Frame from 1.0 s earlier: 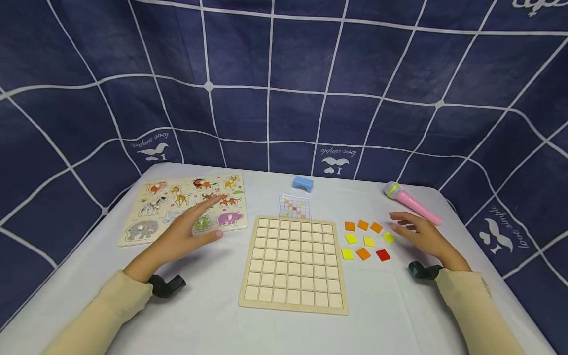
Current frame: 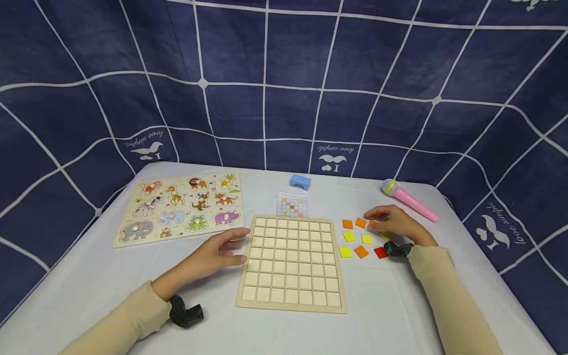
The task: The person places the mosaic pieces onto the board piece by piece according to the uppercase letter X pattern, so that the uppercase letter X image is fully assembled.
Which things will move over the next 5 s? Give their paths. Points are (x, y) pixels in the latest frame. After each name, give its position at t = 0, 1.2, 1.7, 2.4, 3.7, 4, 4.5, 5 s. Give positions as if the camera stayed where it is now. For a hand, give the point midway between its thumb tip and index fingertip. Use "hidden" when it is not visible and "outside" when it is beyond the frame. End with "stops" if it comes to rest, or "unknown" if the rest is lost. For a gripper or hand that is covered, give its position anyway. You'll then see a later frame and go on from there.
orange square tile: (360, 223) (362, 221) (354, 219) (343, 221) (314, 228) (309, 227) (299, 226) (288, 226)
left hand: (244, 247) (243, 260) stops
right hand: (366, 225) (363, 226) (356, 224) (344, 225) (315, 231) (309, 230) (298, 230) (286, 230)

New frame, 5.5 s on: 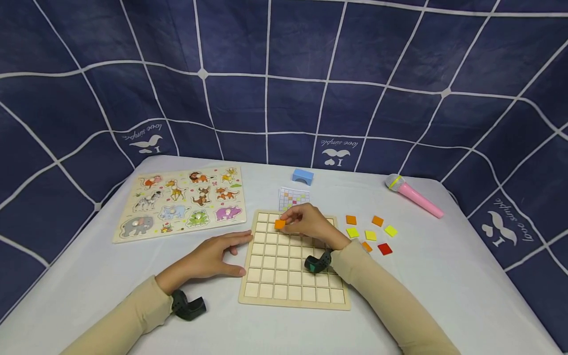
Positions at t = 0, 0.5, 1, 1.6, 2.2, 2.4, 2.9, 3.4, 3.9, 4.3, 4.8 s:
right hand: (278, 227) (274, 230) (272, 231) (273, 230) (293, 230) (305, 228) (333, 228) (350, 226) (358, 230) (356, 233) (356, 236)

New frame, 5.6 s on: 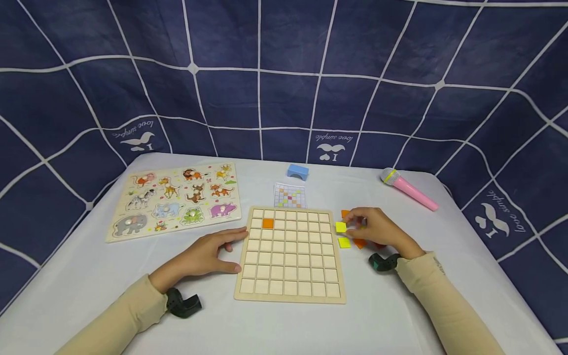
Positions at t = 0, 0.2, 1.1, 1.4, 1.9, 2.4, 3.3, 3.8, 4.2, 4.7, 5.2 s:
yellow square tile: (341, 227) (336, 226) (318, 225) stops
right hand: (345, 232) (340, 231) (320, 228) (317, 229) (316, 230) (318, 228) (357, 212) (369, 210) (374, 213) stops

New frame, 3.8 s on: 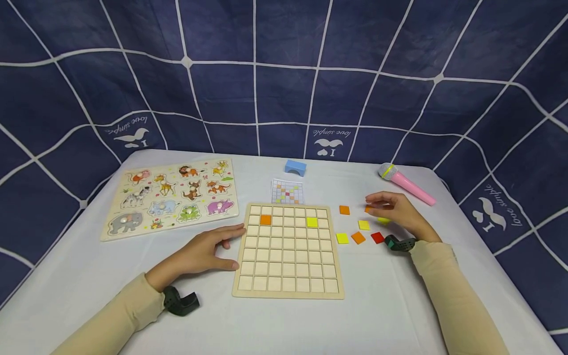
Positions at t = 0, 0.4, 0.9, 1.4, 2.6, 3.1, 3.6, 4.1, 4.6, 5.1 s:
orange square tile: (368, 209) (368, 209) (368, 209) (370, 209) (349, 210) (338, 215) (327, 222) (316, 226) (303, 227) (293, 229)
right hand: (367, 206) (372, 209) (373, 212) (373, 212) (352, 213) (341, 219) (329, 226) (318, 231) (304, 232) (293, 234)

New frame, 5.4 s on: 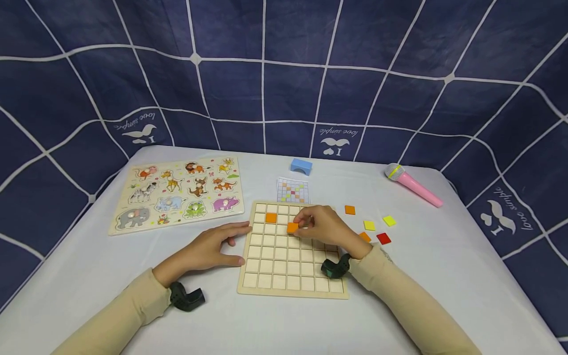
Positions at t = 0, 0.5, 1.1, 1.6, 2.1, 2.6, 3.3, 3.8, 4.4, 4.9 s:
yellow square tile: (349, 238) (349, 238) (349, 238) (349, 238) (349, 238) (349, 238) (349, 238) (349, 238) (348, 234) (339, 230)
right hand: (292, 232) (284, 232) (282, 233) (292, 233) (309, 230) (333, 229) (349, 235) (350, 242) (351, 239) (342, 235)

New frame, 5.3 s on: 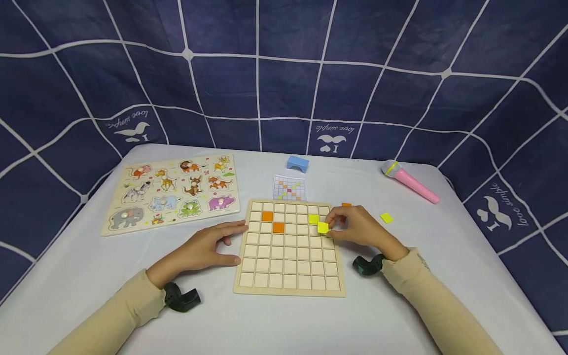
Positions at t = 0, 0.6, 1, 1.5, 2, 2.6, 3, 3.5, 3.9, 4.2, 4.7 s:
yellow square tile: (323, 228) (311, 229) (304, 228) stops
right hand: (326, 233) (314, 234) (308, 232) (305, 233) (307, 232) (322, 226) (334, 222) (355, 224) (372, 228) (383, 230) (386, 237)

